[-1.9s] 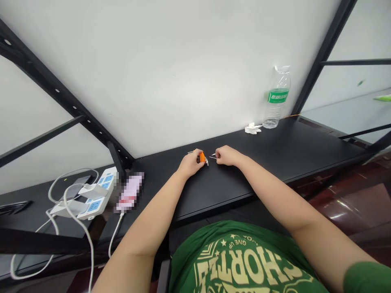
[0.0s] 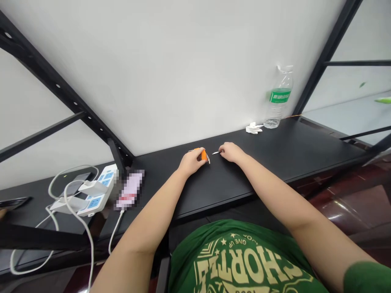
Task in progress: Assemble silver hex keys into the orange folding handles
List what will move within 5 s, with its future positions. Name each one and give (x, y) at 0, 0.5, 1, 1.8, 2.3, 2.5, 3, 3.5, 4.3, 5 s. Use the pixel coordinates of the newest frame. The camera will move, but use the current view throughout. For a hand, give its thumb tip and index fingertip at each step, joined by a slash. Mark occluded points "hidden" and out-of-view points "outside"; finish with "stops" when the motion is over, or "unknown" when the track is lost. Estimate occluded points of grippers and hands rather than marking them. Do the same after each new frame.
right hand: (221, 153)/(219, 153) (219, 162)/(219, 160) (219, 159)/(217, 157) (218, 159)/(216, 158) (219, 158)/(218, 157) (217, 159)/(217, 157) (210, 155)/(213, 154) (218, 152)/(216, 152) (221, 154)/(219, 156) (221, 162)/(220, 161)

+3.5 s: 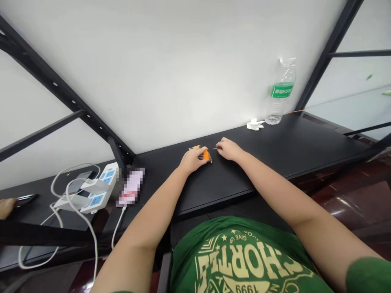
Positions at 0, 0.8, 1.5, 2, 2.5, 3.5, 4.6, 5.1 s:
silver hex key: (216, 148) (216, 152) (216, 154) (212, 151) (213, 152) (210, 152) (213, 153) (209, 156)
right hand: (218, 149)/(216, 149) (221, 151)/(219, 153) (221, 159)/(220, 158) (217, 155)/(215, 154) (217, 156)/(216, 155) (213, 153)/(211, 152) (213, 153)/(214, 153) (209, 158)/(209, 156)

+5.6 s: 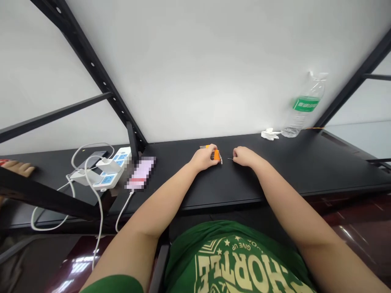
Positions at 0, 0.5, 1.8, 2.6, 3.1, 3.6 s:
thin silver hex key: (230, 159) (229, 159) (224, 153) (223, 151) stops
right hand: (235, 159)/(235, 159) (234, 163)/(234, 163) (229, 156)/(228, 158) (225, 148)/(223, 147) (223, 151)/(222, 150) (222, 151)/(225, 158)

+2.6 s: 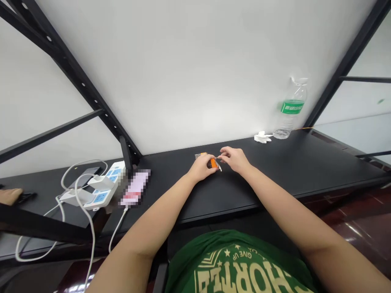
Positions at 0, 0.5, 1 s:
right hand: (220, 156)/(218, 155) (218, 158)/(217, 157) (217, 158)/(220, 165)

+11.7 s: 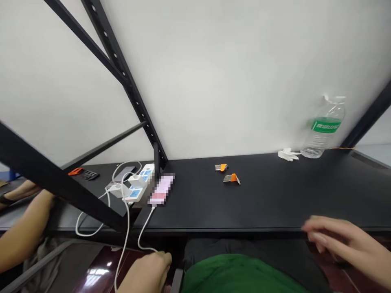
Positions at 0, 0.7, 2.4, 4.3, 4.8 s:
left hand: (168, 270)/(170, 276) (231, 172)/(228, 176) unknown
right hand: (313, 235)/(309, 238) (240, 175)/(237, 176) unknown

